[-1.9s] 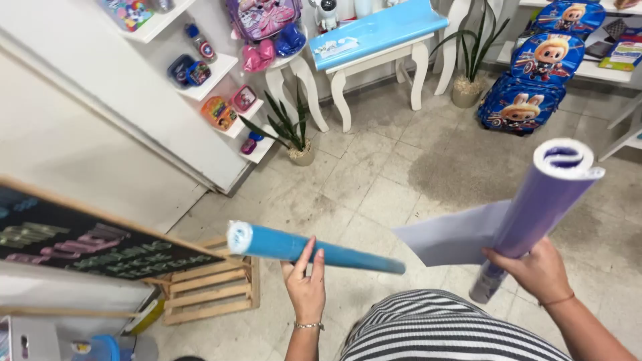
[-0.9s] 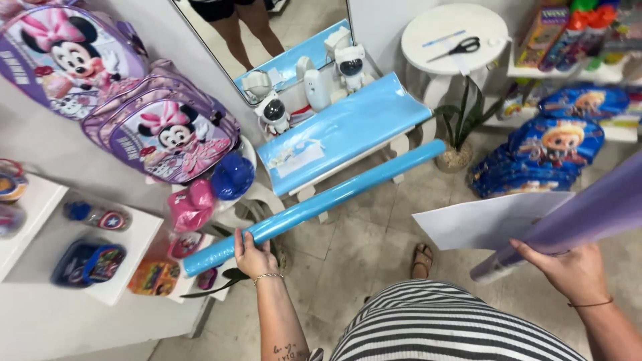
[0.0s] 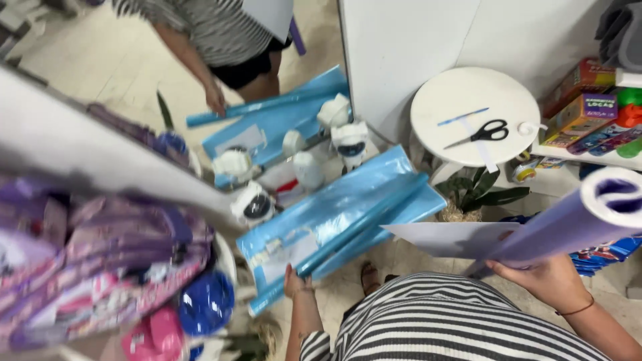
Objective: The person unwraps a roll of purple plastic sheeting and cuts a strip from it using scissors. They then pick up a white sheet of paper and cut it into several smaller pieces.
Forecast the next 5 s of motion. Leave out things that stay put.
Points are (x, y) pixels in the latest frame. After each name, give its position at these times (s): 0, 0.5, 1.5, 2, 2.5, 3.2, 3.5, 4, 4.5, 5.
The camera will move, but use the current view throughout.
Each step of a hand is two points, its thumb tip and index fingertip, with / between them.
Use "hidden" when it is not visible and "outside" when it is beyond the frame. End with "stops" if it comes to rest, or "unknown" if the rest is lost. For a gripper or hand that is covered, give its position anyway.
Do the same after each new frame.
blue plastic roll: (343, 239) (331, 225) (336, 217) stops
purple plastic roll: (547, 236) (476, 177) (423, 144) (358, 206) (350, 226) (337, 234) (345, 220) (352, 217) stops
white paper sheet: (451, 240) (418, 208) (407, 132) (498, 167) (508, 172) (481, 153) (472, 123) (456, 118) (458, 127) (458, 127)
left hand: (293, 266)/(287, 262) (289, 249)/(288, 251) (359, 205)/(354, 181) (330, 253)/(329, 235) (324, 260)/(322, 237) (334, 236)/(331, 236) (411, 188)/(407, 192) (448, 166)/(442, 172) (444, 171)/(437, 179) (429, 187)/(423, 192)
right hand: (492, 269)/(501, 242) (438, 211)/(452, 185) (407, 140)/(423, 128) (495, 149)/(508, 141) (505, 152)/(515, 142) (494, 121)/(492, 115) (511, 91)/(510, 85) (493, 111)/(492, 111) (513, 141)/(519, 131) (510, 132)/(514, 128)

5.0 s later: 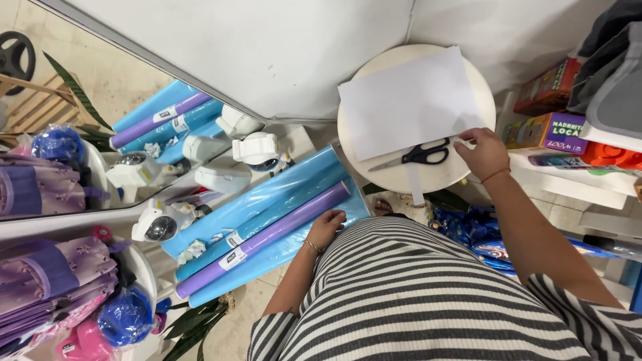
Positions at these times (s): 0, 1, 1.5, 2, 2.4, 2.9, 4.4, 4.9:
purple plastic roll: (263, 241) (263, 241) (256, 250) (252, 254) (255, 254) (226, 296) (100, 322) (91, 318)
left hand: (346, 214)/(344, 213) (307, 275)/(305, 275) (267, 317)/(267, 317) (251, 329)/(252, 328) (251, 319)/(253, 317) (168, 317)/(172, 312) (130, 271)/(137, 262) (196, 274)/(200, 259)
right hand: (456, 145)/(463, 138) (350, 220)/(354, 211) (329, 218)/(316, 203) (304, 232)/(294, 220) (300, 227)/(298, 220) (315, 259)/(307, 238) (286, 269)/(282, 232) (262, 264)/(259, 228)

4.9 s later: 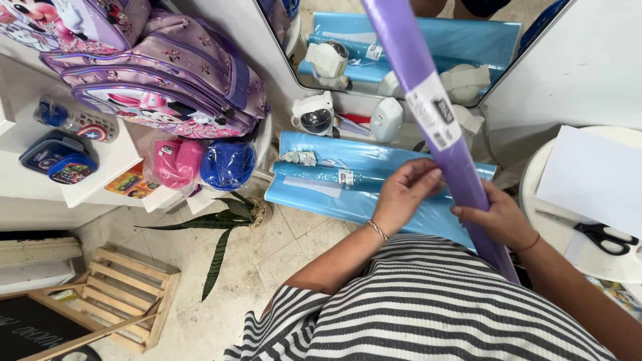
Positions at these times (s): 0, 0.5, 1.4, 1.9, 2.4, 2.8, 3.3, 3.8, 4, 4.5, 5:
purple plastic roll: (446, 140) (438, 152) (435, 177) (452, 188) (416, 204) (362, 221) (322, 258) (359, 272) (379, 270) (401, 271) (407, 269)
black-handled scissors: (592, 233) (592, 233) (573, 229) (576, 231) (617, 246) (532, 298) (458, 331) (494, 339) (510, 336) (526, 312) (525, 308)
left hand: (438, 177)/(439, 167) (433, 174)/(425, 137) (456, 180)/(456, 182) (464, 185)/(470, 188) (420, 197)/(431, 198) (373, 220)/(388, 216) (339, 266)/(358, 252) (378, 278)/(403, 267) (401, 277)/(429, 267) (428, 283)/(451, 268) (434, 281)/(452, 263)
right hand: (455, 213)/(459, 183) (481, 201)/(438, 205) (590, 241)/(588, 236) (594, 242)/(592, 230) (632, 261)/(637, 252) (565, 331)/(526, 315) outside/(470, 351) outside/(511, 359) outside/(526, 357) (546, 345)/(557, 338) (545, 342)/(551, 332)

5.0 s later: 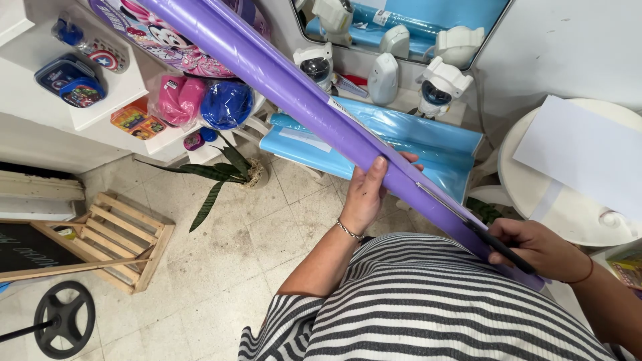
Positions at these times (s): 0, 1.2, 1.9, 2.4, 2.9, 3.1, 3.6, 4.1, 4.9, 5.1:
purple plastic roll: (361, 148) (366, 146) (367, 147) (368, 148) (368, 151) (368, 151) (387, 145) (398, 168) (401, 162) (419, 151)
black-handled scissors: (475, 228) (476, 227) (477, 227) (479, 227) (477, 227) (477, 227) (518, 230) (545, 203) (567, 195) (567, 195)
left hand: (383, 158)/(404, 155) (392, 159)/(412, 155) (395, 161)/(417, 158) (399, 164)/(422, 160) (400, 167)/(421, 162) (401, 168)/(419, 162) (426, 183)/(433, 175) (383, 157)/(386, 164) (406, 157)/(412, 156) (438, 171)/(412, 166)
right hand: (488, 257)/(496, 252) (490, 259)/(496, 251) (488, 257)/(498, 251) (489, 257)/(498, 252) (489, 258)/(499, 249) (488, 260)/(500, 248) (507, 254)/(516, 235) (540, 217)/(551, 224) (459, 230)/(440, 210) (455, 224)/(448, 185)

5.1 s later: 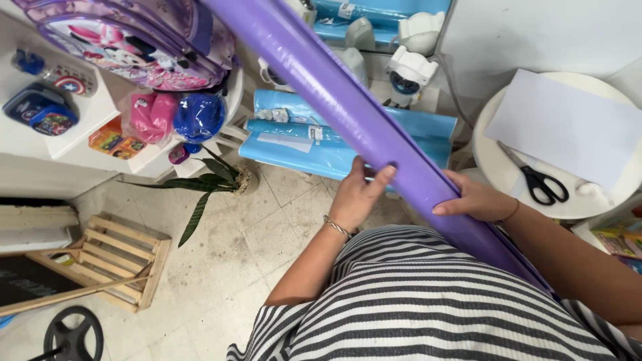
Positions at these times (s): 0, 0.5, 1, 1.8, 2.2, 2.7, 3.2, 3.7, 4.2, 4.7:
purple plastic roll: (386, 148) (391, 146) (414, 142) (321, 212) (304, 229) (294, 246) (370, 279) (360, 282) (366, 273) (383, 272)
clear tape strip: hidden hidden hidden (392, 142) (410, 108) (421, 107) (460, 196) (454, 175) (465, 195) (480, 180)
left hand: (401, 169)/(380, 165) (396, 181)/(388, 188) (386, 184)/(389, 185) (392, 123)/(399, 130) (409, 97)/(415, 97) (407, 88)/(419, 92) (444, 169)/(448, 168) (430, 163)/(433, 160) (453, 182)/(457, 179) (475, 177)/(473, 176)
right hand: (430, 217)/(421, 178) (428, 213)/(426, 172) (460, 205)/(438, 181) (442, 270)/(407, 241) (432, 275)/(405, 253) (404, 227)/(363, 208) (424, 163)/(409, 153) (437, 222)/(436, 189) (492, 171)/(476, 217) (478, 192)/(484, 154)

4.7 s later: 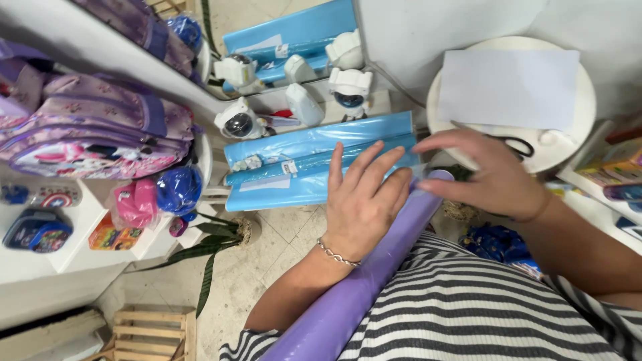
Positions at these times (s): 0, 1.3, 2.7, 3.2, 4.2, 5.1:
purple plastic roll: (356, 291) (398, 259) (377, 271) (403, 257) (464, 234) (348, 261)
clear tape strip: (418, 174) (479, 173) (458, 191) (481, 173) hidden hidden
left hand: (409, 175)/(407, 175) (467, 200)/(456, 144) (435, 188)/(440, 193) (449, 182)/(450, 174) (507, 175)/(511, 170) (360, 195)/(372, 192)
right hand: (424, 184)/(416, 149) (493, 171)/(507, 164) (499, 232)/(504, 186) (507, 171)/(501, 166) (542, 155)/(546, 185) (407, 247)/(383, 218)

